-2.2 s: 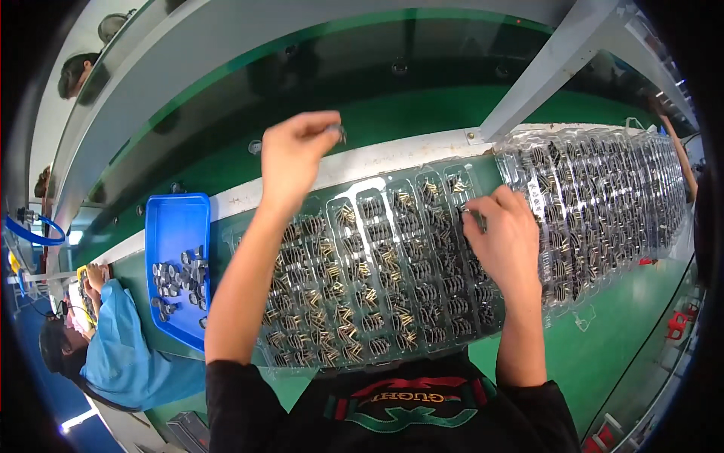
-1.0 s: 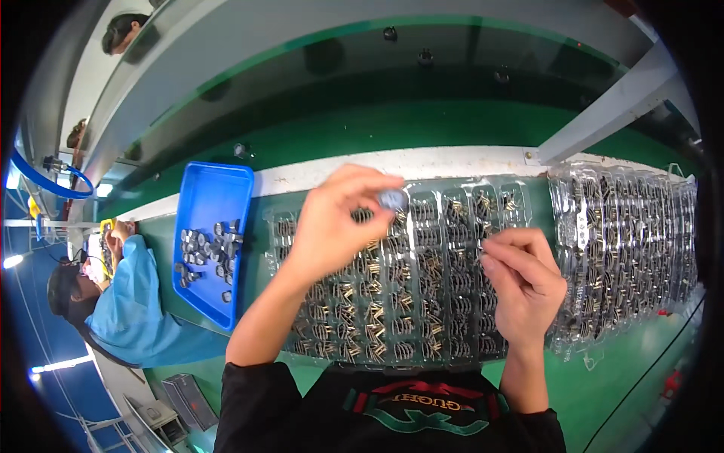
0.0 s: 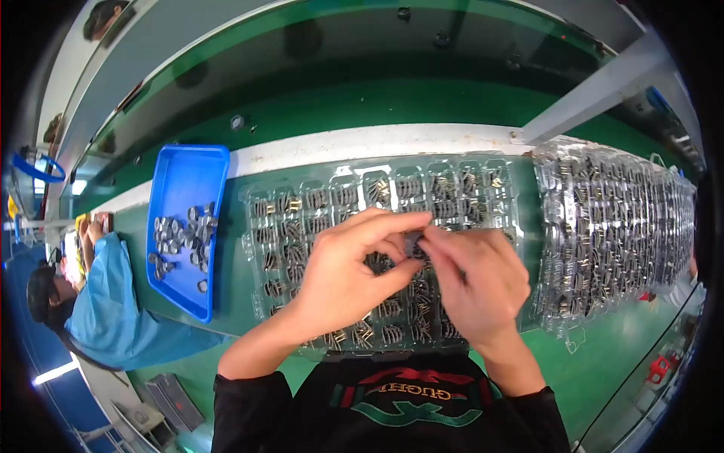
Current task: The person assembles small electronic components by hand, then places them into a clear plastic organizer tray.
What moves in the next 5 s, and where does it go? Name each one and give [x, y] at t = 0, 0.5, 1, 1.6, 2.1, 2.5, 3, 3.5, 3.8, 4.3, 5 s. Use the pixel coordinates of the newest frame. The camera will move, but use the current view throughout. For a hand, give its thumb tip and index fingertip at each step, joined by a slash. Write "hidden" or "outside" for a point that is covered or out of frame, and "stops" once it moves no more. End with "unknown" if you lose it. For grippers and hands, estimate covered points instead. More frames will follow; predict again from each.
gray round plastic housing: [415, 243] [375, 106] [447, 35] stops
gray round plastic housing: [238, 122] [238, 122] [278, 128] [337, 139] [430, 237] [434, 240] [428, 257] [370, 94] [361, 73] [342, 32] [342, 32]
gray round plastic housing: hidden hidden [242, 116] [242, 116] [242, 116] [242, 116] [242, 116] [242, 116] [242, 116] [252, 112] [426, 244]
small circuit board with pins: hidden hidden [503, 205] [455, 225] [435, 223] [426, 233] hidden hidden hidden hidden hidden
small circuit board with pins: hidden hidden hidden hidden hidden hidden hidden hidden hidden [504, 191] [476, 218]
left hand: [410, 268]/[425, 222] [363, 113]/[365, 99] [328, 45]/[320, 45] [334, 157]/[341, 125] [421, 261]/[427, 213] [414, 262]/[407, 226] [410, 279]/[393, 245] [348, 98]/[340, 77] [336, 43]/[326, 39] [268, 125]/[266, 108] [401, 246]/[414, 218]
right hand: [435, 242]/[438, 222] [512, 207]/[511, 190] [510, 213]/[520, 210] [456, 227]/[464, 216] [443, 229]/[446, 216] [434, 238]/[442, 226] [427, 251]/[434, 238] [507, 199]/[501, 175] [505, 183]/[509, 180] [513, 200]/[515, 196] [430, 247]/[432, 222]

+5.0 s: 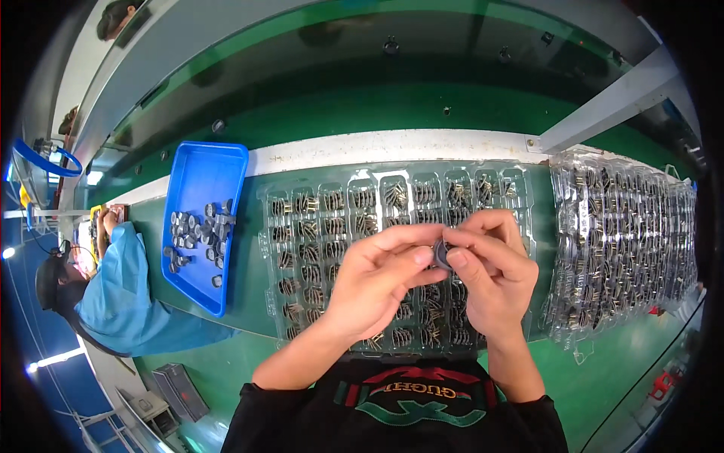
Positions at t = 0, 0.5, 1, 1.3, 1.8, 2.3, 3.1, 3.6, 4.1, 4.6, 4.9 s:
gray round plastic housing: [443, 254] [447, 253] [441, 272] [429, 283] [405, 290] [450, 269] [394, 31] stops
gray round plastic housing: [218, 126] [218, 126] [218, 126] [218, 126] [218, 126] [218, 126] [218, 126] [308, 94] [421, 212] [428, 249] [426, 264]
small circuit board with pins: [493, 227] [461, 254] [458, 260] [470, 280] [465, 258] hidden hidden hidden hidden hidden hidden
small circuit board with pins: hidden hidden hidden hidden hidden hidden hidden hidden [462, 231] [450, 248] hidden
left hand: [418, 252]/[432, 224] [433, 278]/[439, 235] [436, 288]/[449, 247] [424, 280]/[442, 247] [435, 288]/[448, 244] [434, 279]/[445, 236] [369, 43]/[359, 42] [320, 107]/[317, 87] [414, 236]/[433, 193] [429, 267]/[438, 221] [426, 276]/[446, 232]
right hand: [447, 254]/[450, 229] [464, 271]/[472, 254] [456, 285]/[458, 270] [468, 297]/[473, 280] [473, 270]/[473, 259] [459, 263]/[460, 251] [522, 201]/[525, 195] [527, 196]/[529, 188] [468, 243]/[473, 227] [459, 247]/[463, 232] [452, 260]/[452, 249]

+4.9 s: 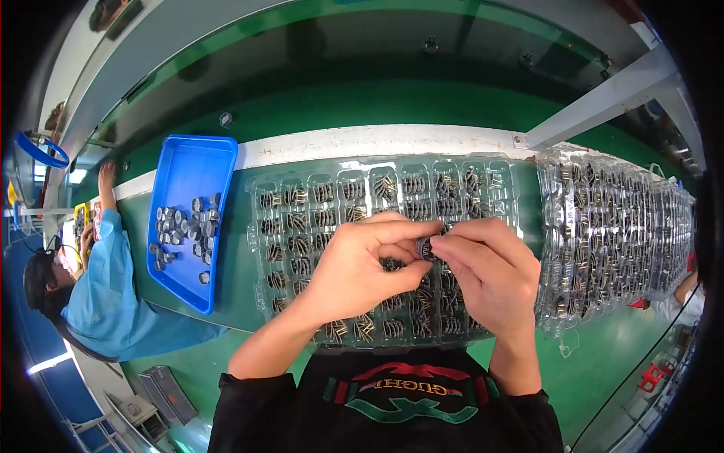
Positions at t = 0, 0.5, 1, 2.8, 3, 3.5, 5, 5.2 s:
gray round plastic housing: [428, 248] [418, 211] hidden [419, 44] stops
gray round plastic housing: [225, 119] [225, 119] [225, 119] [418, 226] [431, 227] [442, 250] [377, 44] [377, 44]
gray round plastic housing: hidden hidden hidden [231, 112] [231, 112] [231, 112] hidden [270, 106]
small circuit board with pins: hidden hidden hidden [490, 225] [435, 258] [440, 246] hidden hidden
left hand: [417, 266]/[437, 223] [388, 229]/[400, 204] [355, 49]/[348, 46] [388, 233]/[408, 207] [407, 250]/[418, 213] [419, 267]/[424, 228] [318, 69]/[308, 55] [279, 104]/[274, 88]
right hand: [444, 250]/[445, 238] [470, 243]/[459, 217] [501, 187]/[501, 178] [504, 227]/[510, 216] [443, 267]/[452, 244] [444, 259]/[452, 243] [509, 176]/[518, 174] [509, 198]/[513, 180]

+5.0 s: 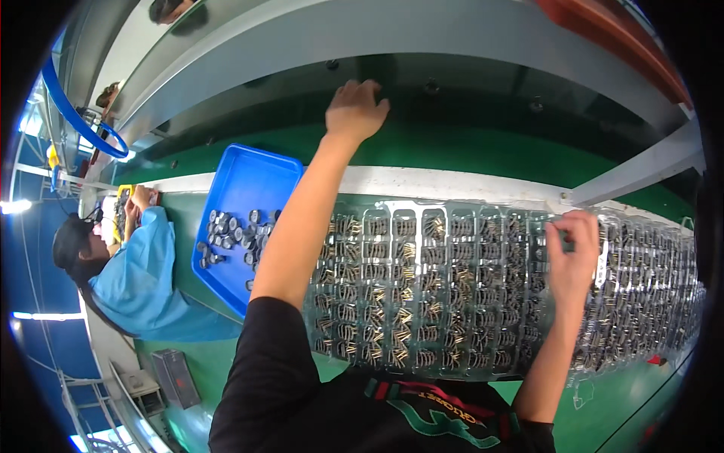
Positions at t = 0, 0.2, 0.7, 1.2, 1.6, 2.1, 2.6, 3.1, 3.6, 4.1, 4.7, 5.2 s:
gray round plastic housing: hidden [334, 132] [465, 255] [489, 290] [491, 281] [525, 172] [533, 110] stops
gray round plastic housing: hidden hidden hidden hidden [285, 152] [285, 152] [307, 142] [327, 133] [490, 280] [488, 319] [475, 246] [455, 123]
small circuit board with pins: hidden [550, 249] [473, 284] [465, 289] hidden hidden hidden hidden hidden hidden hidden hidden
small circuit board with pins: hidden hidden hidden hidden hidden hidden [567, 287] [533, 289] [483, 290] hidden hidden hidden
left hand: [383, 102]/[373, 86] [343, 132]/[339, 116] [438, 249]/[438, 234] [442, 293]/[453, 272] [431, 290]/[438, 270] [399, 103]/[396, 95] [316, 105]/[302, 100] [318, 122]/[326, 122] [442, 259]/[461, 257] [461, 276]/[482, 300] [433, 237]/[439, 220] [417, 107]/[409, 110]
right hand: [551, 230]/[560, 229] [549, 253]/[555, 237] [471, 291]/[478, 278] [470, 293]/[479, 284] [461, 302]/[465, 281] [539, 290]/[543, 286] [565, 296]/[571, 293] [534, 291]/[545, 277] [490, 287]/[503, 274] [485, 317]/[488, 304] [529, 299]/[533, 283] [539, 295]/[545, 292]

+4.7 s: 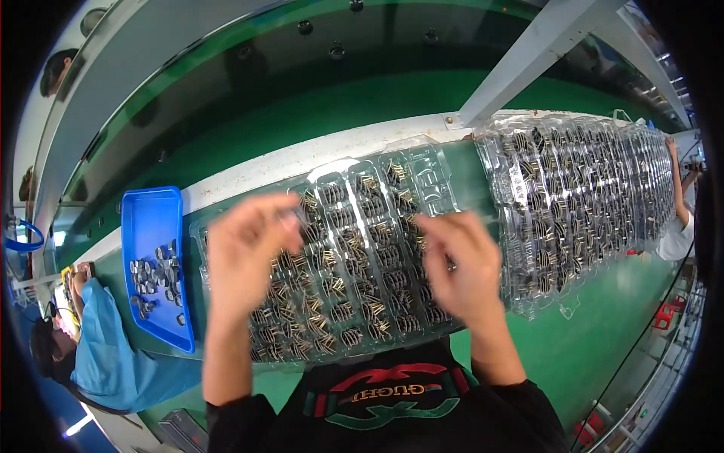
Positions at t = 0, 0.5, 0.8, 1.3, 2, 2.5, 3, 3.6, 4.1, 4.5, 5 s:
gray round plastic housing: [292, 215] [249, 99] stops
gray round plastic housing: hidden hidden hidden [248, 173] [270, 304] [272, 315] [284, 319] [326, 271] [332, 258] [324, 268] [274, 150]
small circuit board with pins: hidden hidden hidden [422, 237] [371, 264] hidden hidden hidden hidden hidden hidden
left hand: [293, 217]/[296, 197] [271, 93]/[267, 98] [183, 139]/[173, 138] [258, 183]/[256, 153] [369, 290]/[368, 251] [364, 302]/[366, 262] [369, 296]/[368, 257] [367, 267]/[363, 230] [353, 259]/[353, 221] [351, 248]/[353, 221] [273, 107]/[271, 98]
right hand: [431, 245]/[425, 227] [451, 235]/[456, 230] [462, 231]/[465, 222] [420, 251]/[442, 238] [382, 264]/[380, 249] [384, 279]/[380, 276] [381, 273]/[387, 268] [371, 249]/[377, 236] [367, 249]/[363, 226] [365, 250]/[367, 229] [469, 222]/[470, 210]

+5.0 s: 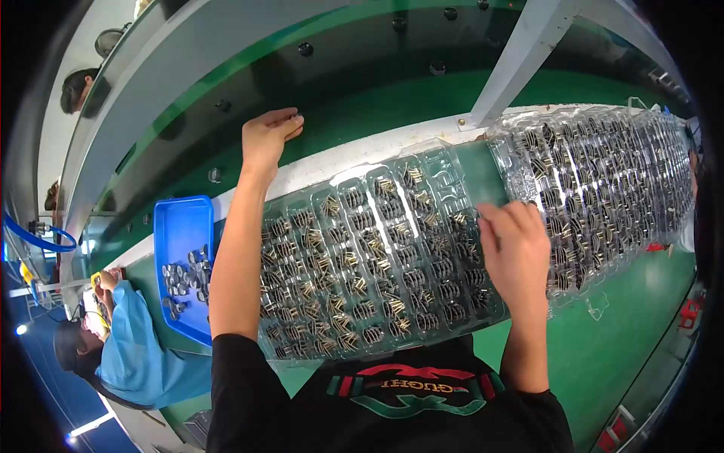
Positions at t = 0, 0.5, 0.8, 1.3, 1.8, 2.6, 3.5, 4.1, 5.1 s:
gray round plastic housing: [291, 161] [266, 93] [266, 93] [266, 93] [266, 93] [266, 93] hidden hidden hidden
gray round plastic housing: [215, 174] [224, 170] [229, 168] [298, 219] [345, 283] [334, 165] [332, 124] [331, 90] [331, 90]
gray round plastic housing: hidden hidden [173, 197] [173, 197] [173, 197] [173, 197] [399, 74] [374, 243] [379, 253]
small circuit board with pins: hidden hidden [461, 228] [428, 243] [382, 267] hidden hidden hidden hidden
left hand: [298, 117]/[295, 110] [265, 88]/[260, 87] [238, 168]/[230, 163] [322, 227]/[315, 191] [381, 294]/[378, 252] [339, 165]/[341, 147] [396, 88]/[396, 69] [383, 262]/[365, 211] [393, 268]/[369, 225]
right hand: [489, 223]/[489, 211] [472, 239]/[483, 233] [468, 234]/[474, 225] [430, 248]/[433, 231] [389, 266]/[385, 257] [416, 236]/[404, 210] [464, 227]/[465, 207] [404, 251]/[407, 241] [393, 243]/[392, 230]

